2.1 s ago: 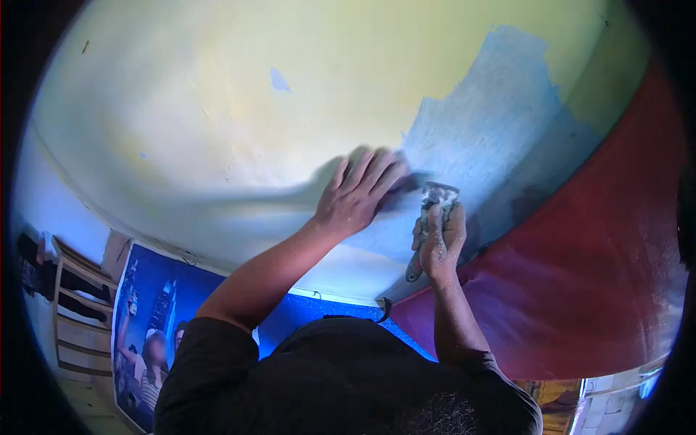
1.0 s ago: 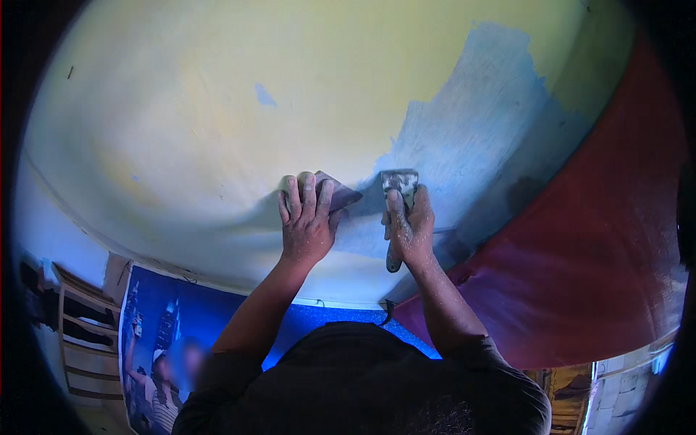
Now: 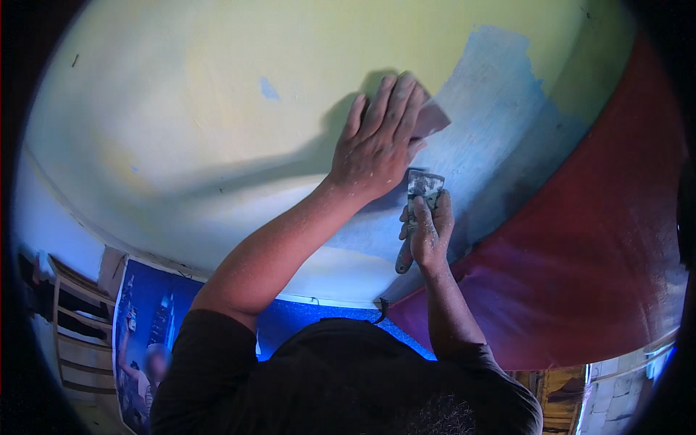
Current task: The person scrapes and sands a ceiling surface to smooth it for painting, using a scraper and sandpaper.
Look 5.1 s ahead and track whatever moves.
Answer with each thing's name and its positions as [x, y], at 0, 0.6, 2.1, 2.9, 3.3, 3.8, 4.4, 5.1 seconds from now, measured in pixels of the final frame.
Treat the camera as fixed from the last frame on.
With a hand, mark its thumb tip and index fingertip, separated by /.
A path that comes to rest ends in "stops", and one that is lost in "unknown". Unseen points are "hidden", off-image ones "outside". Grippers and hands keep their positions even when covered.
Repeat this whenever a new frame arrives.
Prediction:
paint-stained metal scraper: [419, 207] [422, 209] [416, 209] [422, 211] [424, 204] [426, 198] [428, 194] [430, 188]
brown sandpaper sheet: [420, 114] [362, 174] [349, 180] stops
left hand: [418, 145]/[410, 92] [362, 195]/[365, 164] [356, 198]/[347, 168] [353, 200]/[346, 168] stops
right hand: [420, 197]/[418, 198] [423, 201]/[419, 194] [418, 192]/[416, 206] [425, 190]/[422, 206] [429, 181]/[424, 199] [431, 177]/[425, 193] [434, 171]/[426, 188] [439, 163]/[429, 181]

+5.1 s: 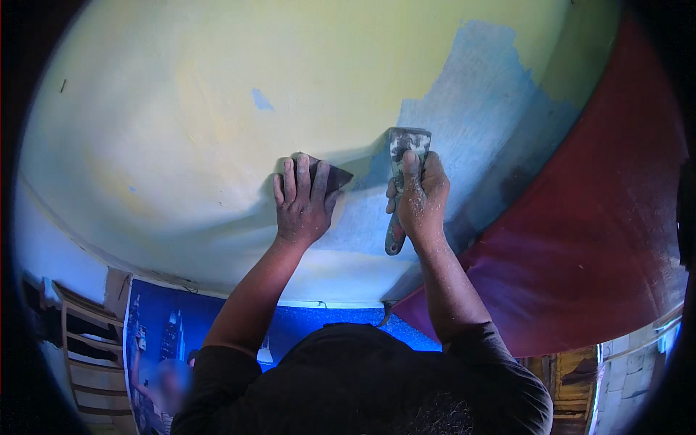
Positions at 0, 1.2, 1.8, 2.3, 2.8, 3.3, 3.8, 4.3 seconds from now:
paint-stained metal scraper: [405, 176] [403, 185] [404, 180] [407, 178] [412, 162] [413, 171] [410, 177] [408, 164]
right hand: [409, 151]/[403, 169] [404, 159]/[401, 178] [402, 154]/[403, 173] [410, 154]/[406, 171] [416, 136]/[411, 156] [416, 146]/[411, 166] [414, 149]/[409, 168] [412, 137]/[407, 159]

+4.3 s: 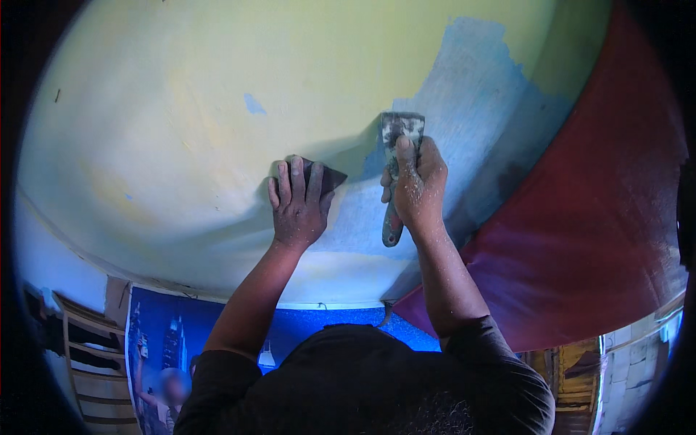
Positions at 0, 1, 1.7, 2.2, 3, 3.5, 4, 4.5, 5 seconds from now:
paint-stained metal scraper: [399, 163] [407, 153] [419, 212] [422, 238] [422, 241] [423, 244] [420, 243] [416, 198] [414, 193]
brown sandpaper sheet: [320, 178] [320, 178] [341, 176] [453, 85] [470, 60] [384, 184] [382, 140] [343, 160] [346, 147]
left hand: [329, 194]/[317, 164] [330, 194]/[315, 164] [351, 193]/[332, 160] [454, 125]/[465, 73] [477, 101]/[485, 53] [388, 201]/[394, 173] [396, 165]/[385, 122] [369, 185]/[336, 143] [385, 181]/[337, 129]
right hand: [402, 136]/[398, 158] [412, 126]/[407, 147] [421, 187]/[416, 204] [420, 223]/[420, 234] [417, 226]/[419, 234] [420, 229]/[422, 238] [421, 237]/[418, 237] [414, 187]/[413, 190] [412, 180]/[412, 183]

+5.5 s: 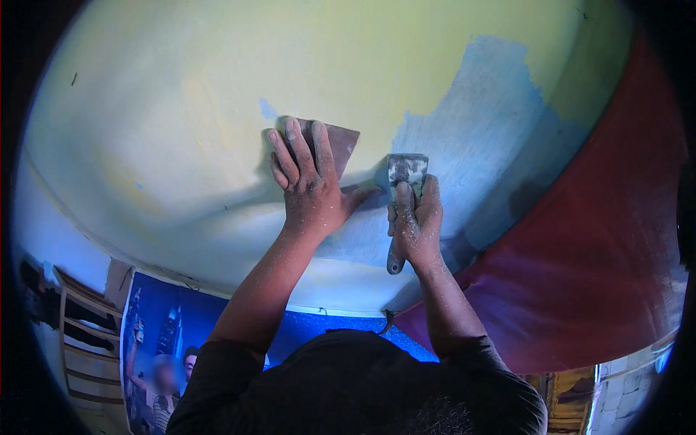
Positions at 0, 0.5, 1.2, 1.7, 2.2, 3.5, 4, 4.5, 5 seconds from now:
paint-stained metal scraper: [403, 199] [405, 200] [403, 197] [402, 188] [402, 193] [351, 272] [333, 296] stops
brown sandpaper sheet: [329, 147] [333, 146] [334, 144] [332, 150] [332, 149] [315, 267] [304, 301] [306, 305] [315, 305]
left hand: [373, 186]/[315, 125] [373, 186]/[321, 126] [374, 186]/[321, 124] [375, 192]/[314, 130] [377, 190]/[320, 129] [321, 273]/[303, 256] [316, 304]/[300, 294] [311, 305]/[308, 294] [319, 312]/[314, 299]
right hand: [400, 185]/[403, 190] [402, 184]/[403, 191] [403, 180]/[406, 186] [402, 172]/[405, 180] [403, 172]/[405, 182] [349, 273]/[352, 275] [318, 304]/[328, 286] [320, 306]/[328, 292] [328, 303]/[335, 281]

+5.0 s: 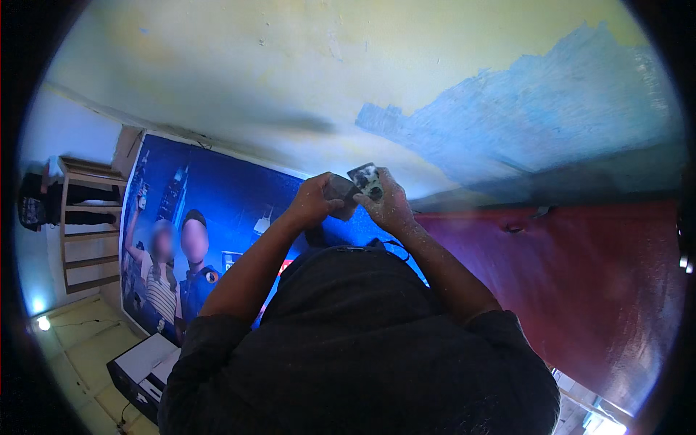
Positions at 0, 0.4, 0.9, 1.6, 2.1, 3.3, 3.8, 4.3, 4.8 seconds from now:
paint-stained metal scraper: [372, 194] [372, 193] [452, 149] [583, 132] [567, 131] [567, 110] [566, 115] [580, 99] [573, 108]
brown sandpaper sheet: [340, 196] [342, 190] [406, 126] [544, 25] [526, 17] [521, 17] [525, 20] [519, 13] [517, 15]
left hand: [343, 205]/[340, 188] [345, 188]/[342, 186] [408, 133]/[398, 100] [497, 17]/[545, 15] [520, 61]/[543, 16] [512, 60]/[533, 15] [519, 61]/[535, 17] [510, 54]/[530, 8] [507, 51]/[529, 8]
right hand: [357, 198]/[372, 174] [354, 197]/[369, 180] [421, 148]/[443, 136] [603, 111]/[590, 109] [587, 104]/[577, 105] [587, 85]/[576, 88] [585, 85]/[577, 90] [602, 72]/[587, 76] [595, 83]/[583, 88]

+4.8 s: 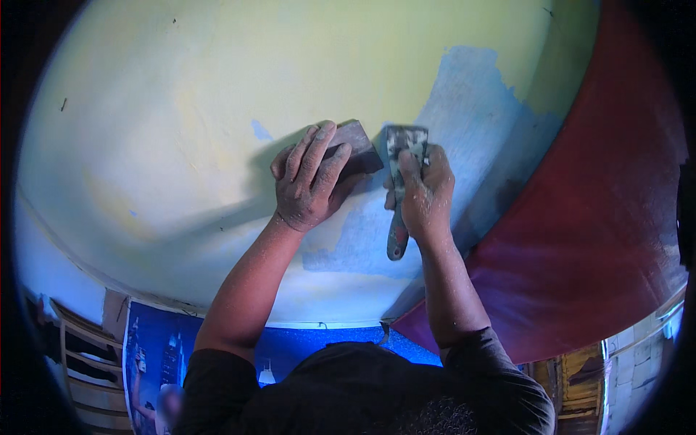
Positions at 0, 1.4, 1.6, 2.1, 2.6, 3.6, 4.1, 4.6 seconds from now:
paint-stained metal scraper: [403, 178] [413, 172] [415, 180] [416, 174] [421, 180] [425, 173] [426, 165] [423, 179]
right hand: [406, 153]/[405, 161] [416, 148]/[414, 155] [417, 152]/[416, 161] [420, 147]/[418, 156] [423, 152]/[422, 160] [427, 145]/[425, 152] [430, 137]/[427, 145] [426, 148]/[422, 156]

